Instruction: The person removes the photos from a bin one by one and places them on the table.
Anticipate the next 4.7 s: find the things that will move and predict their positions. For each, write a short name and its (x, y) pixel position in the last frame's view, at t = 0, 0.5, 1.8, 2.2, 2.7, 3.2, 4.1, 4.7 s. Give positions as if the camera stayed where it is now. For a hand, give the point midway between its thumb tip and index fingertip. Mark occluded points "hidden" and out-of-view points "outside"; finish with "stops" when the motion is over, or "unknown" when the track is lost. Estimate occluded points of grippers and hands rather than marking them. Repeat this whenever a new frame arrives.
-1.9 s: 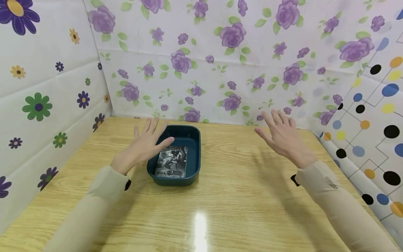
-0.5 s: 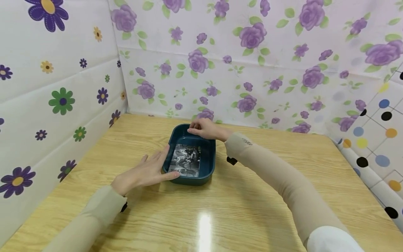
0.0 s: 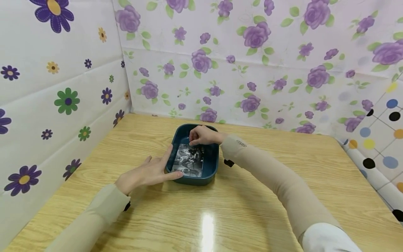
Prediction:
black-and-white photo of a group scene: (189, 160) (189, 160) (193, 147) (214, 134) (247, 141) (251, 150) stops
right hand: (188, 143) (187, 149) (191, 135) (212, 123) (242, 130) (245, 140) (243, 144) (200, 134)

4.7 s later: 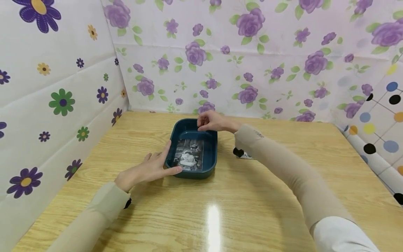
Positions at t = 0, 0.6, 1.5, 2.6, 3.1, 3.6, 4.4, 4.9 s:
black-and-white photo of a figure in a white dress: (190, 155) (189, 155) (189, 148) (277, 137) (280, 148) (278, 147) stops
right hand: (197, 129) (188, 147) (187, 136) (269, 126) (272, 138) (270, 138) (217, 126) (192, 140)

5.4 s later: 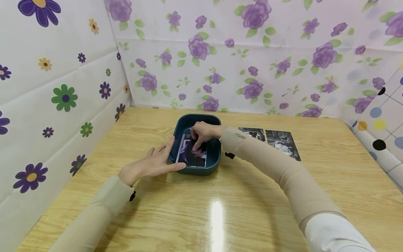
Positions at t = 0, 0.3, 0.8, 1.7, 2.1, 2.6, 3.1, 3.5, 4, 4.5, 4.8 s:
dark purple portrait photo: (192, 150) (193, 147) (201, 126) (310, 138) (318, 147) (312, 147) stops
right hand: (192, 144) (192, 139) (202, 116) (301, 124) (309, 135) (304, 136) (298, 135) (247, 121) (198, 133) (193, 144) (193, 143)

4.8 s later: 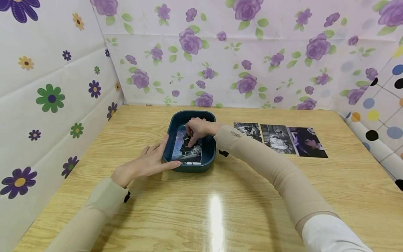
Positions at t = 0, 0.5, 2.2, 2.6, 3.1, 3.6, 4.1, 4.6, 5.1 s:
blue photo of dark-clothed figures: (188, 146) (187, 145) (351, 138) (343, 142) (336, 144) stops
right hand: (188, 141) (187, 140) (343, 123) (335, 129) (324, 130) (265, 105) (215, 107) (188, 125) (188, 132)

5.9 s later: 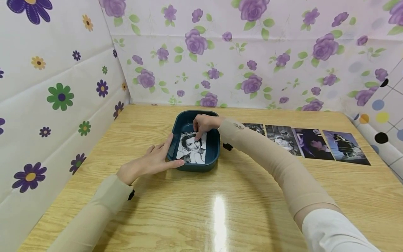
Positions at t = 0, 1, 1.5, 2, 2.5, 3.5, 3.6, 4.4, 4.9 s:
black-and-white close-up photo of a woman: (191, 148) (191, 147) (191, 146) (191, 144) (191, 143) (221, 132) (233, 140) (257, 172) (257, 173)
right hand: (193, 136) (192, 134) (191, 134) (190, 132) (189, 129) (219, 118) (229, 124) (250, 155) (234, 141)

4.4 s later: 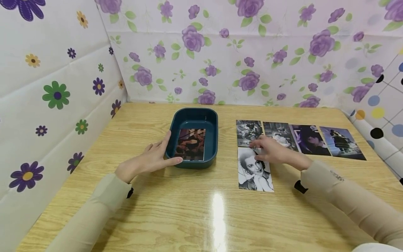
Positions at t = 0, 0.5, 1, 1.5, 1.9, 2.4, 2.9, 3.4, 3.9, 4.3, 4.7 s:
dark reddish photo: (191, 144) (191, 144) (191, 144) (191, 144) (190, 145) (190, 144) (190, 143) (191, 135) (223, 129) (277, 156) (293, 172)
right hand: (248, 152) (232, 138) (191, 123) (190, 130) (190, 131) (190, 132) (190, 132) (189, 121) (222, 115) (269, 139) (283, 154)

